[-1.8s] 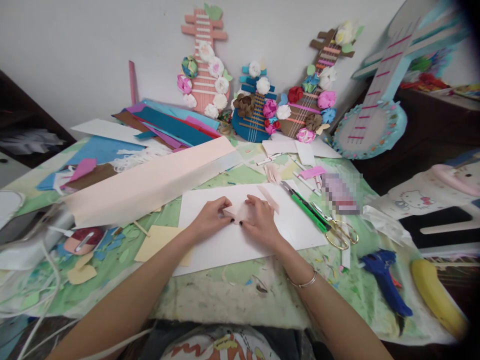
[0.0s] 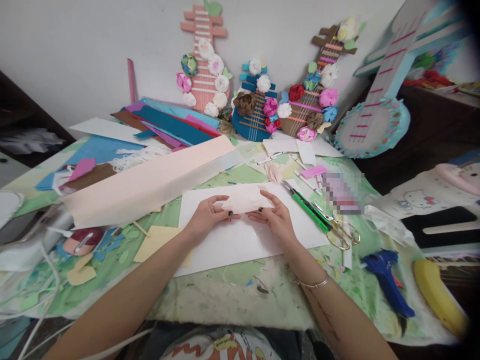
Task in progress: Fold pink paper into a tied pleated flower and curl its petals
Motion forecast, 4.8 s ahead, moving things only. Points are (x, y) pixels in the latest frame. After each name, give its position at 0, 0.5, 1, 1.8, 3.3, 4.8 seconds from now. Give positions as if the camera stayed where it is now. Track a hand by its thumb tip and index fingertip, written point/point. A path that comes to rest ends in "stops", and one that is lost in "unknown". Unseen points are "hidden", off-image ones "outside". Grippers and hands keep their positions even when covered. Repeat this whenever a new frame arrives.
pale pink paper piece: (244, 204) (245, 244) (237, 222) (241, 213) stops
left hand: (235, 212)/(229, 199) (228, 238)/(232, 235) (230, 210)/(225, 201) (231, 217)/(234, 221) (229, 218)/(229, 220) (231, 215)/(230, 218)
right hand: (260, 209)/(261, 192) (261, 210)/(254, 206) (252, 217)/(247, 213) (254, 217)/(249, 218) (257, 216)/(257, 218) (254, 219)/(245, 221)

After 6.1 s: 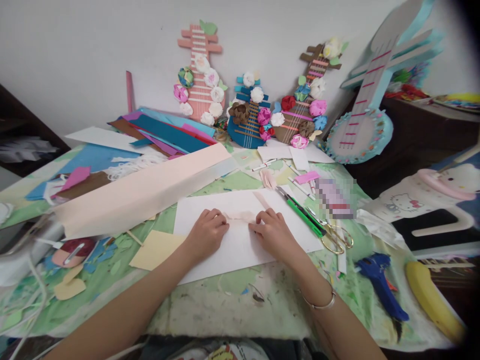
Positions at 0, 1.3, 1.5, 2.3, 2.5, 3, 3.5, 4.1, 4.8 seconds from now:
left hand: (224, 226)/(229, 231) (232, 223)/(234, 217) (230, 225)/(236, 217) (227, 221)/(232, 216) (226, 221)/(232, 216) (229, 220)/(230, 216) (222, 218)/(226, 215) (231, 223)/(227, 220) (231, 222)/(228, 221)
right hand: (257, 229)/(253, 233) (241, 228)/(240, 217) (244, 225)/(239, 214) (246, 224)/(243, 212) (246, 225)/(242, 213) (246, 223)/(243, 215) (249, 222)/(241, 217) (242, 224)/(241, 223) (245, 224)/(244, 222)

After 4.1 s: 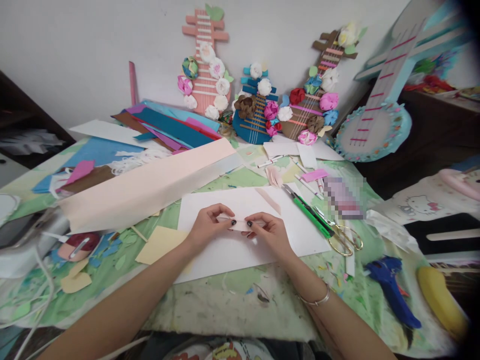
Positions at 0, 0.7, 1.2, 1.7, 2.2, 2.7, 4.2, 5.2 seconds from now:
pale pink paper piece: (241, 224) (242, 221) (242, 222) (241, 224) (241, 224) (239, 237) (242, 239) (242, 229)
left hand: (236, 222)/(232, 218) (237, 220)/(233, 219) (232, 223)/(235, 220) (234, 218)/(234, 218) (236, 217)/(234, 215) (245, 239)/(245, 237) (241, 228)/(240, 231) (237, 225)/(236, 223)
right hand: (248, 223)/(246, 221) (251, 223)/(249, 221) (259, 226)/(254, 222) (258, 224)/(252, 224) (250, 223)/(250, 217) (249, 229)/(246, 217) (245, 233)/(241, 237) (250, 230)/(248, 235)

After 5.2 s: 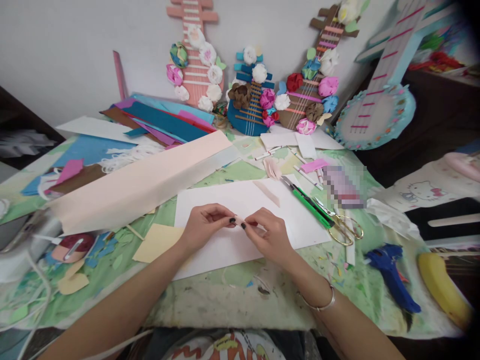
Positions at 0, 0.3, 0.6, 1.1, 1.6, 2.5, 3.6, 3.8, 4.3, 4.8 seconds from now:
pale pink paper piece: (239, 223) (239, 223) (238, 222) (238, 222) (239, 213) (241, 217) (244, 218) (239, 226) (240, 227) (240, 222)
left hand: (234, 220)/(233, 217) (234, 218)/(229, 213) (235, 220)/(232, 209) (231, 216)/(228, 215) (227, 210)/(224, 210) (228, 215)/(229, 214) (238, 225)/(243, 222) (239, 229)/(240, 225) (221, 234)/(234, 226) (230, 232)/(228, 227)
right hand: (248, 224)/(245, 229) (248, 224)/(244, 230) (246, 225)/(243, 232) (247, 229)/(246, 221) (255, 213)/(256, 214) (255, 216)/(256, 215) (251, 221)/(244, 213) (235, 241)/(240, 218) (242, 247)/(248, 220) (254, 231)/(253, 217)

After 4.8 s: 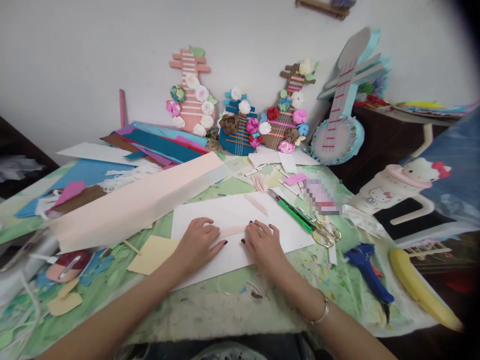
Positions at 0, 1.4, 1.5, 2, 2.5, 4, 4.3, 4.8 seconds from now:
pale pink paper piece: (233, 231) (233, 214) (233, 215) (231, 217) (232, 216) (231, 220) (233, 217) (234, 216)
pleated pink paper strip: (257, 204) (257, 204) (257, 204) (251, 201) (240, 206) (232, 217) stops
left hand: (223, 240)/(222, 236) (227, 214)/(230, 214) (228, 214)/(230, 215) (225, 219)/(229, 212) (227, 213)/(226, 210) (230, 215)/(230, 216) (233, 215)/(230, 216) (233, 217)/(230, 212)
right hand: (245, 239)/(244, 226) (239, 213)/(235, 211) (239, 212)/(236, 210) (257, 204)/(257, 205) (250, 205)/(251, 203) (240, 217)/(239, 219) stops

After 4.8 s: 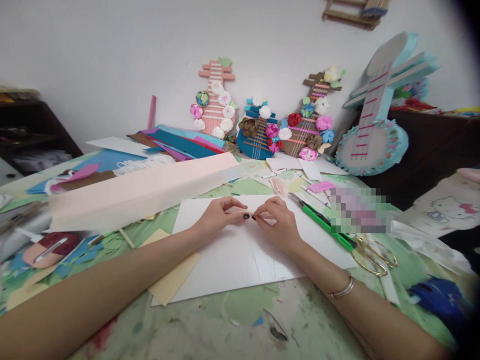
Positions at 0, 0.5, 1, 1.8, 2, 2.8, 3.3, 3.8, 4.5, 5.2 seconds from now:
left hand: (249, 215)/(245, 211) (238, 216)/(244, 212) (239, 218)/(240, 219) (246, 223)/(253, 207) (240, 225)/(245, 207) (232, 216)/(234, 218) (230, 217)/(234, 220) (229, 217)/(234, 219) (229, 215)/(230, 214) (230, 214)/(234, 215)
right hand: (259, 215)/(256, 219) (257, 220)/(252, 202) (255, 221)/(251, 214) (260, 222)/(250, 212) (261, 218)/(250, 212) (258, 218)/(253, 216) (256, 220)/(255, 221) (259, 217)/(258, 221) (255, 226)/(254, 224) (262, 222)/(259, 218)

